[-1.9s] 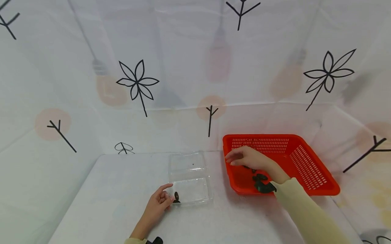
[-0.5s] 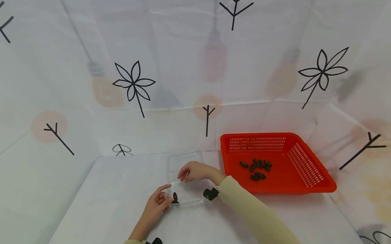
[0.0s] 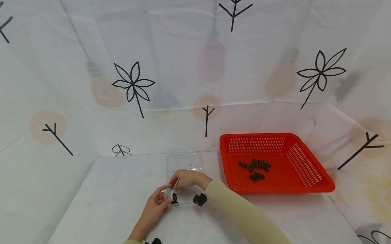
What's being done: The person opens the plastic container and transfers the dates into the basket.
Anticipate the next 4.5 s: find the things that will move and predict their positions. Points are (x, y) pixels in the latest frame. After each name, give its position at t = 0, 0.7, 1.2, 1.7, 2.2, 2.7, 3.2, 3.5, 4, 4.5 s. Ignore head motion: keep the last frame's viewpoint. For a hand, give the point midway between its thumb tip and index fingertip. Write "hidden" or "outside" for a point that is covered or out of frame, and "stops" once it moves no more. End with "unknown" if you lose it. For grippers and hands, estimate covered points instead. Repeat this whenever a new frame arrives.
dark oval date: (174, 197) (176, 199) (177, 200) (182, 192) (192, 183) (205, 174) (225, 165) (236, 163) (251, 158) (262, 163)
right hand: (177, 191) (180, 201) (183, 202) (185, 193) (194, 183) (207, 174) (229, 165) (240, 163) (256, 157) (268, 162)

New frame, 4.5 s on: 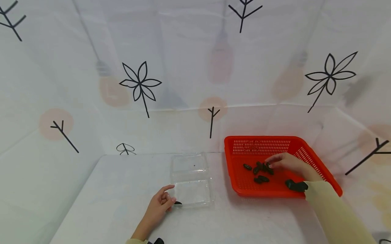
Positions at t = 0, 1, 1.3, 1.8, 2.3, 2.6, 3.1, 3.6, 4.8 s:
dark oval date: (267, 165) (266, 173) stops
right hand: (273, 165) (273, 167) (271, 162) (259, 159) (241, 164) (229, 170) (207, 179) (191, 186) (185, 205)

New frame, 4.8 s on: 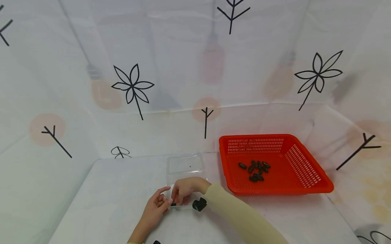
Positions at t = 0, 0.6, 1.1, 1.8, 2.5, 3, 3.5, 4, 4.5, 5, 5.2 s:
dark oval date: (174, 204) (175, 204) (180, 201) (198, 182) (219, 165) (238, 158) (254, 160) (263, 165) (266, 171) stops
right hand: (181, 206) (181, 206) (184, 202) (201, 183) (224, 166) (242, 158) (258, 160) (267, 164) (270, 168) (268, 167) (268, 165)

